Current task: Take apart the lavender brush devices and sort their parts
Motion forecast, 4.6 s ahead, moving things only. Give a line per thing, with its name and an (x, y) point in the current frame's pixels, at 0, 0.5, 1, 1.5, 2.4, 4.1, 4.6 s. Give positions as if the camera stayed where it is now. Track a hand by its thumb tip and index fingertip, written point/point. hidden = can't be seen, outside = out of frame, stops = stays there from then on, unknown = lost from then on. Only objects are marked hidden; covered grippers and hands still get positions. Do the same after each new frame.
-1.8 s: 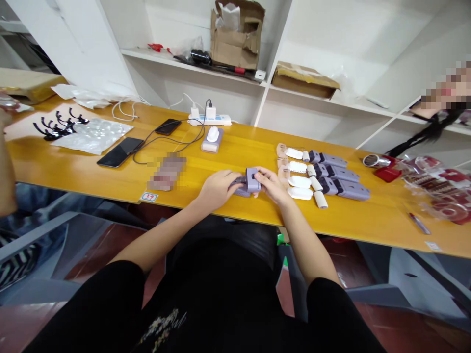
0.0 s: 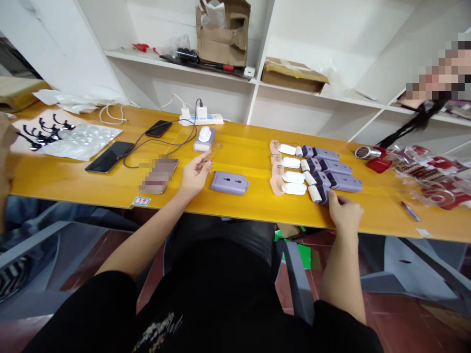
lavender slotted device body: (230, 182) (230, 182) (230, 182) (230, 182) (230, 182) hidden (353, 200)
left hand: (212, 162)/(212, 154) (278, 188)/(281, 185) (292, 192)/(291, 183) (289, 195)/(292, 192) (266, 216)/(267, 210) (215, 197)/(212, 195) (213, 167)/(210, 156)
right hand: (330, 191)/(328, 200) (280, 191)/(274, 177) (320, 171)/(316, 167) (304, 177)/(300, 174) (280, 182)/(277, 172) unknown

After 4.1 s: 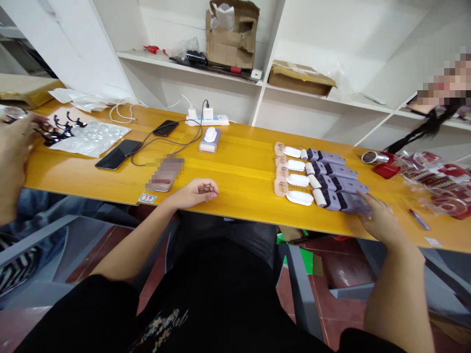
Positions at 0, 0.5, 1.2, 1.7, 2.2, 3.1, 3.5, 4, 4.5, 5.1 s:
lavender slotted device body: (210, 140) (210, 140) (219, 165) (228, 188) (220, 195) (221, 194) (222, 196) (222, 189) (225, 188) (221, 188)
translucent pink cap: (208, 148) (208, 148) (237, 169) (247, 190) (256, 199) (281, 205) stops
small white roller: hidden hidden (239, 169) (240, 182) (242, 196) (243, 195) (244, 196) (245, 192) (245, 191) (249, 189)
white oval brush pad: (210, 134) (210, 134) (221, 159) (228, 184) (221, 190) (223, 190) (224, 192) (223, 191) (222, 196) (222, 192)
left hand: (220, 197)/(216, 195) (218, 167)/(216, 156) (232, 175)/(235, 165) (225, 199)/(224, 179) (218, 204)/(219, 186) (219, 204)/(221, 182) (218, 208)/(220, 183) (217, 205)/(221, 175) (243, 196)/(249, 191) (241, 191)/(246, 182)

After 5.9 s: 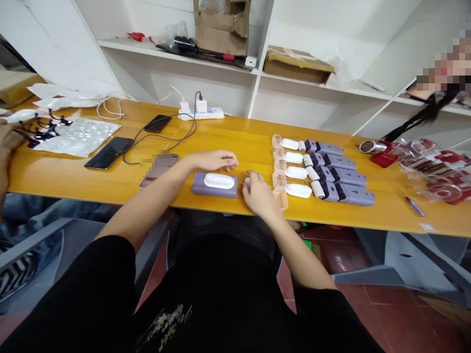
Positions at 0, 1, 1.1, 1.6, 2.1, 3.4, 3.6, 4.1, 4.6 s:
white oval brush pad: (219, 180) (216, 181) (218, 180) (219, 180) (217, 179) (216, 178) (215, 177) (288, 177) (300, 205)
left hand: (237, 166)/(236, 168) (217, 198)/(211, 176) (217, 198)/(211, 175) (218, 200)/(212, 174) (220, 199)/(212, 175) (219, 199)/(214, 174) stops
right hand: (247, 183)/(246, 173) (205, 187)/(202, 181) (209, 187)/(207, 177) (211, 186)/(213, 177) (206, 186)/(211, 175) (209, 179)/(210, 175) (208, 178)/(210, 176) (288, 180)/(283, 173) (300, 203)/(296, 194)

